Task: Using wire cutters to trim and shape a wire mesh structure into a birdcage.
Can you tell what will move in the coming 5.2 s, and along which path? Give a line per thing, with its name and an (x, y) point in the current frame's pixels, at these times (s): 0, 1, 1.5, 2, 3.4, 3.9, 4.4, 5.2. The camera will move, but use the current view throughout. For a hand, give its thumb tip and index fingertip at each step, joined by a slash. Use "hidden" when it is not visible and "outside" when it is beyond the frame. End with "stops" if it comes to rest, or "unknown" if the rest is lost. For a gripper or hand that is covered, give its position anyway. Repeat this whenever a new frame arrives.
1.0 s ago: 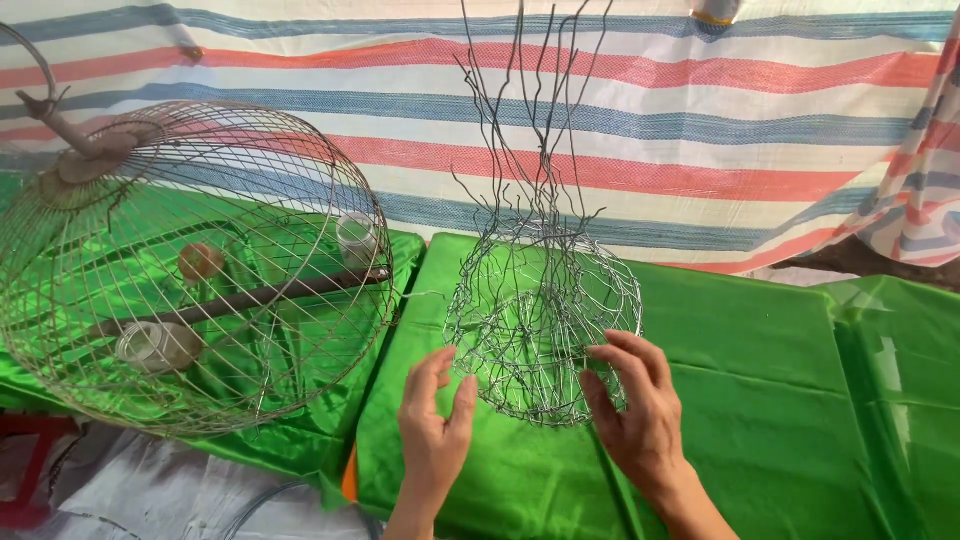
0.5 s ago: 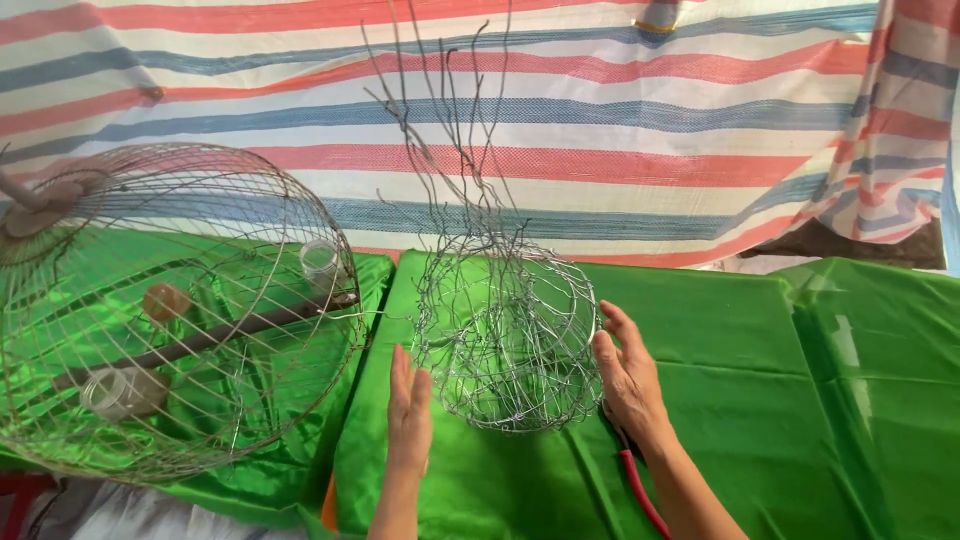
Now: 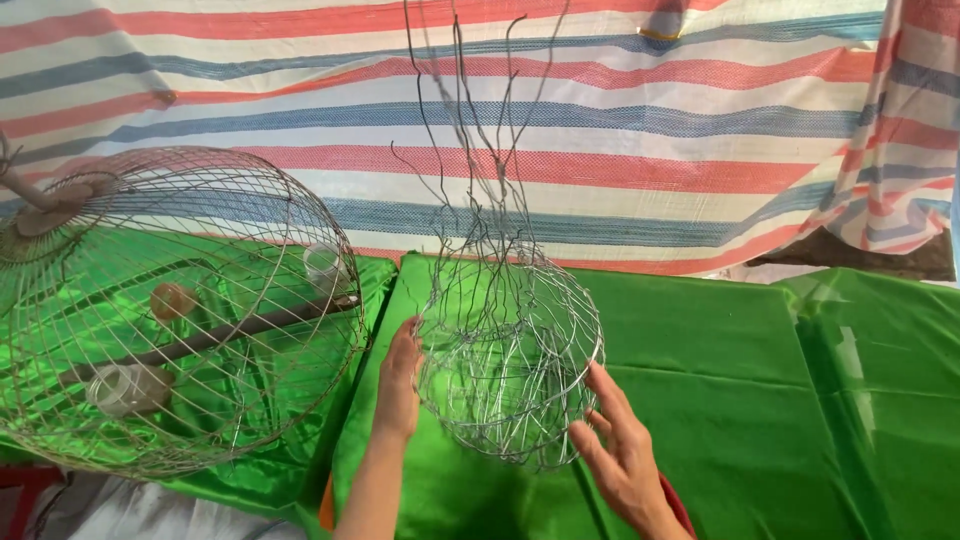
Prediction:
silver wire mesh cage frame: (507, 348) (524, 358) (520, 359) (516, 354) (513, 365) (500, 363) stops
left hand: (411, 339)/(417, 315) (451, 380)/(408, 327) (529, 429)/(493, 374) (527, 426)/(500, 378) (449, 422)/(403, 372) (407, 391)/(400, 352) (392, 365)/(397, 336) (470, 376)/(437, 340)
right hand: (575, 423)/(594, 360) (567, 469)/(572, 415) (545, 383)/(543, 359) (537, 373)/(541, 336) (599, 347)/(604, 315) (583, 392)/(601, 344) (557, 413)/(581, 356) (575, 422)/(593, 366)

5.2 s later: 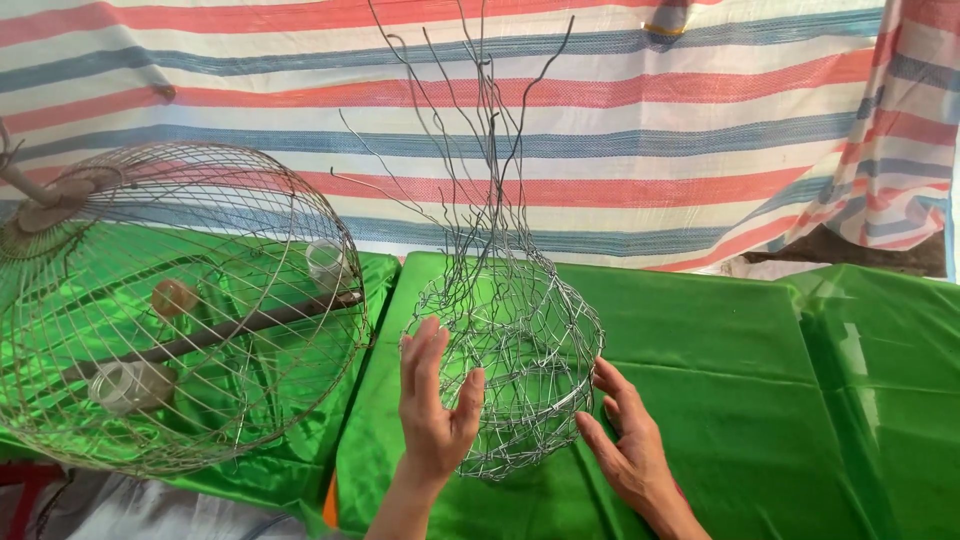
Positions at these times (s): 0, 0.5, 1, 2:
left hand: (477, 370)/(444, 335) (466, 390)/(419, 345) (462, 395)/(427, 347) (464, 395)/(428, 348)
right hand: (580, 416)/(599, 361) (635, 433)/(643, 391) (558, 360)/(545, 338) (516, 340)/(511, 312)

